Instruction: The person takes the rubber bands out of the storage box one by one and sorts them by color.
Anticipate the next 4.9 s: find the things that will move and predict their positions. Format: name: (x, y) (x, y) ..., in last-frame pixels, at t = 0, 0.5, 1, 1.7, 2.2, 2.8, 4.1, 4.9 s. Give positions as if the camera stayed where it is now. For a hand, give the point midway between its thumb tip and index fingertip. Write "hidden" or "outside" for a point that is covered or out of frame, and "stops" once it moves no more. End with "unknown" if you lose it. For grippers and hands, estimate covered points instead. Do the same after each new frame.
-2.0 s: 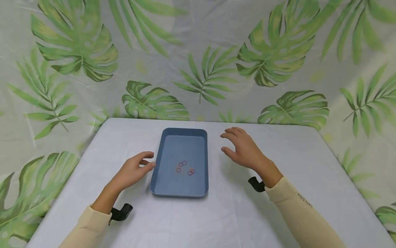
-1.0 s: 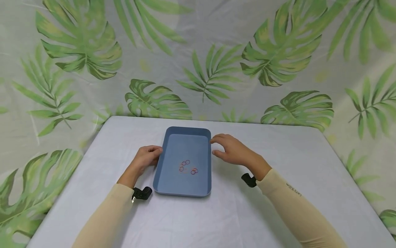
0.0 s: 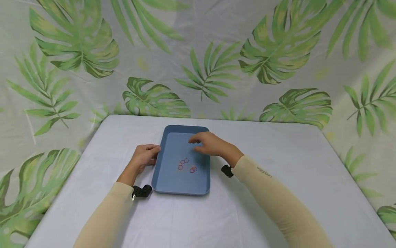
red rubber band: (186, 161) (186, 161) (186, 161) (186, 161) (186, 161) (187, 158) (206, 138) (238, 135)
right hand: (194, 145) (194, 146) (189, 149) (190, 152) (190, 155) (190, 156) (208, 137) (240, 133)

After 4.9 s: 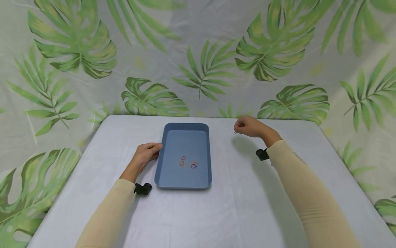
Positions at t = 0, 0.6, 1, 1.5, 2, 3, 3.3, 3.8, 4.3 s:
red rubber band: (235, 132) (246, 139) (246, 145) (241, 146) stops
right hand: (237, 130) (248, 137) (248, 142) (243, 144) (243, 145) (237, 138) (228, 138) (210, 140) (198, 144)

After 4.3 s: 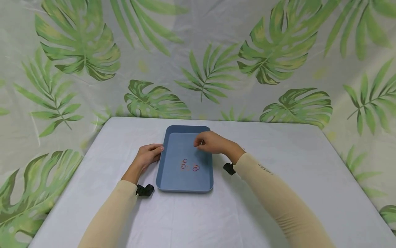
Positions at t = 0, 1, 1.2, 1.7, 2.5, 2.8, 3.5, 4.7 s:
red rubber band: (185, 161) (185, 161) (185, 161) (185, 160) (185, 159) (189, 148) (224, 140) (251, 149)
right hand: (200, 147) (188, 153) (189, 155) (188, 157) (187, 156) (192, 147) (226, 137) (254, 147)

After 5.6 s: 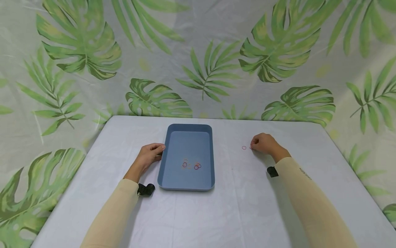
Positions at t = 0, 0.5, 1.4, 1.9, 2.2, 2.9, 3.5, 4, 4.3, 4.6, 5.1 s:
orange rubber band: (197, 164) (197, 164) (197, 164) (197, 164) (197, 164) (197, 164) (197, 164) (197, 164) (197, 164) (196, 159) (210, 145)
right hand: (254, 147) (254, 146) (224, 138) (209, 143) (209, 146) (198, 152) (199, 161) (200, 162) (200, 161) (198, 156) (214, 143)

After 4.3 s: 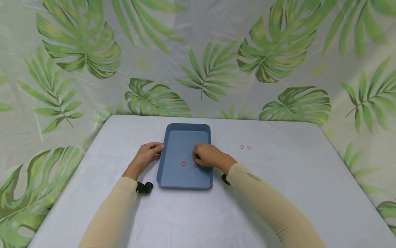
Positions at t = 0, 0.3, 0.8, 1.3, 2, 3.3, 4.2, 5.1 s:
orange rubber band: (196, 163) (194, 158) (209, 144) (236, 145) (241, 156) hidden hidden (243, 156)
right hand: (199, 160) (197, 155) (212, 142) (238, 143) (244, 154) (240, 151) (200, 155) (198, 163)

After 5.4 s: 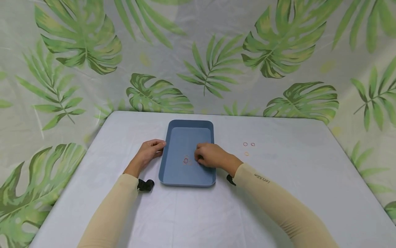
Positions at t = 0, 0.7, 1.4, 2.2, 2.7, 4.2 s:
red rubber band: (199, 162) (198, 154) (238, 139) (260, 144) (260, 145) hidden
right hand: (201, 161) (200, 153) (240, 138) (261, 141) (262, 143) (231, 137)

